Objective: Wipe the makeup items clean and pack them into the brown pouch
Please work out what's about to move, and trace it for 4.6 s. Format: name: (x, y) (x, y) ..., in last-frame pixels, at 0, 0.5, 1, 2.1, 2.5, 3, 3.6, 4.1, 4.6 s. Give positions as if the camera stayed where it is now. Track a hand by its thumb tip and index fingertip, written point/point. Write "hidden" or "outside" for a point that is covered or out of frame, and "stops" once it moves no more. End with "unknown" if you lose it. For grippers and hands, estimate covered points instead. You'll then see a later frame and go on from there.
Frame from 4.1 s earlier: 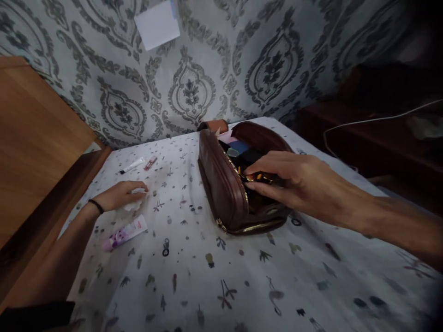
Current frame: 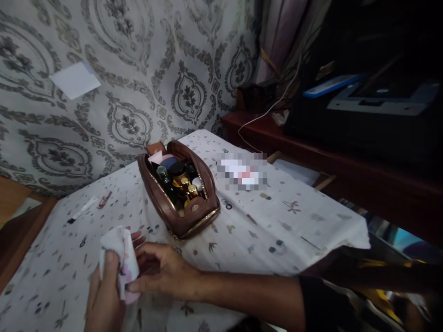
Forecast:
white and purple cosmetic tube: (128, 266) (128, 273) (143, 257) (173, 184) (175, 187) stops
slim white tube with black cap: (84, 209) (84, 209) (84, 209) (84, 209) (84, 209) (84, 209) (84, 209) (84, 209) (96, 216)
white wipe: hidden (113, 278) hidden (162, 225) (161, 228) (153, 240) (152, 255) (135, 245) (132, 244)
right hand: (120, 312)/(126, 271) (123, 305)/(123, 275) (149, 250)/(158, 260) (171, 173)/(174, 179) (172, 173)/(165, 169) (179, 163)/(174, 163) (181, 219)/(183, 227) (158, 262)/(156, 272) (107, 279)/(120, 271)

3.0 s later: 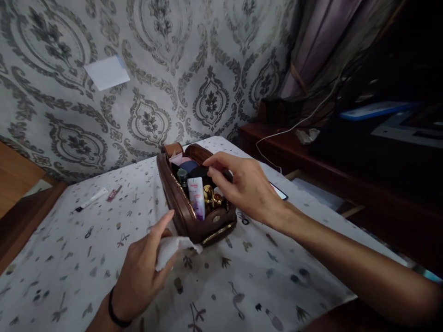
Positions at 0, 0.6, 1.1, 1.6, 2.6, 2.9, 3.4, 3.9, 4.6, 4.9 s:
slim white tube with black cap: (92, 199) (92, 199) (92, 199) (104, 208) (135, 231) (138, 241) (141, 245) (134, 249) (138, 235) (136, 250)
white wipe: (173, 249) (167, 264) (146, 247) (142, 246) (136, 243) (113, 234) (115, 243) (114, 242) (128, 252) (111, 250)
left hand: (174, 243)/(174, 210) (172, 256)/(174, 231) (140, 234)/(145, 238) (98, 197)/(96, 194) (137, 241)/(145, 233) (106, 228)/(130, 232) (116, 239)/(130, 231) (90, 233)/(122, 243) (134, 251)/(141, 258) (105, 241)/(120, 245)
right hand: (210, 170)/(203, 169) (209, 232)/(208, 240) (171, 271)/(167, 282) (116, 282)/(127, 273) (128, 270)/(138, 248) (121, 284)/(127, 259) (122, 278)/(126, 263) (115, 292)/(131, 280) (123, 279)/(135, 274) (117, 289)/(131, 282)

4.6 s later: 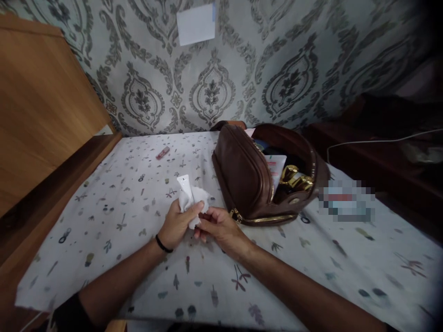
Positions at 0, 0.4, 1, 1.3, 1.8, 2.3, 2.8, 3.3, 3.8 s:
slim white tube with black cap: (188, 194) (184, 206) (183, 194) (184, 208) (178, 194) (202, 200) (197, 210) (191, 204) (183, 184)
white wipe: (195, 201) (180, 193) (188, 203) (173, 190) (195, 207) (190, 208) (178, 193) (180, 195) (185, 200)
left hand: (205, 201)/(202, 211) (183, 183)/(183, 194) (206, 203)/(200, 209) (181, 184)/(176, 188) (198, 205)/(201, 209) (204, 208)/(188, 214) (178, 181)/(173, 204) (170, 175)/(183, 193) (194, 193)/(191, 206)
right hand: (193, 220)/(193, 222) (190, 225)/(191, 227) (188, 227)/(195, 223) (189, 229)/(194, 232) (198, 222)/(200, 229) (201, 216)/(204, 210) (202, 213)/(197, 207) (197, 219)/(193, 224) (195, 217)/(206, 231)

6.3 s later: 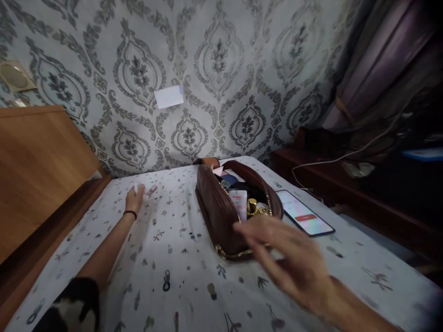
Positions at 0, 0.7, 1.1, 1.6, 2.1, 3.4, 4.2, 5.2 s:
small pink lip gloss: (151, 191) (178, 225) (191, 238) (178, 257) (187, 257) (187, 259) (180, 259) (188, 258)
white wipe: (137, 189) (175, 240) (184, 251) (171, 257) (179, 255) (175, 252) (163, 248) (176, 252)
left hand: (146, 185)/(143, 191) (182, 232)/(178, 225) (185, 249)/(184, 227) (170, 237)/(173, 246) (183, 251)/(178, 230) (181, 248)/(177, 233) (166, 233)/(173, 234) (184, 253)/(179, 234)
right hand: (249, 235)/(233, 229) (192, 245)/(179, 234) (200, 243)/(189, 246) (177, 284)/(177, 261) (184, 266)/(181, 257) (179, 273)/(178, 258) (177, 278)/(175, 264) (180, 276)/(177, 261)

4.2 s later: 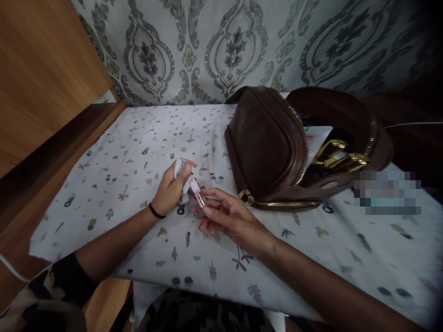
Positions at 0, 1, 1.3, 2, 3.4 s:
small pink lip gloss: (197, 194) (208, 194) (198, 194) (214, 186) (206, 194)
white wipe: (184, 178) (199, 184) (184, 175) (197, 191) (186, 176)
left hand: (191, 163)/(195, 167) (210, 186)/(204, 168) (187, 160)/(197, 168) (212, 190)/(211, 188) (193, 166)/(194, 176)
right hand: (201, 207)/(196, 195) (205, 206)/(199, 193) (200, 213)/(196, 198) (214, 192)/(213, 186) (204, 203)/(206, 198)

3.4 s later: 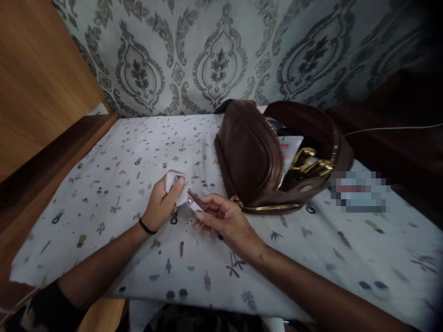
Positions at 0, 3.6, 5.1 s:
white wipe: (176, 186) (149, 154) hidden
brown leather pouch: (281, 158) (268, 163) (252, 168)
left hand: (183, 176)/(185, 185) (154, 142)/(150, 144) (239, 82)/(235, 103)
right hand: (194, 212)/(197, 207) (346, 106)/(310, 119) (324, 84)/(287, 99)

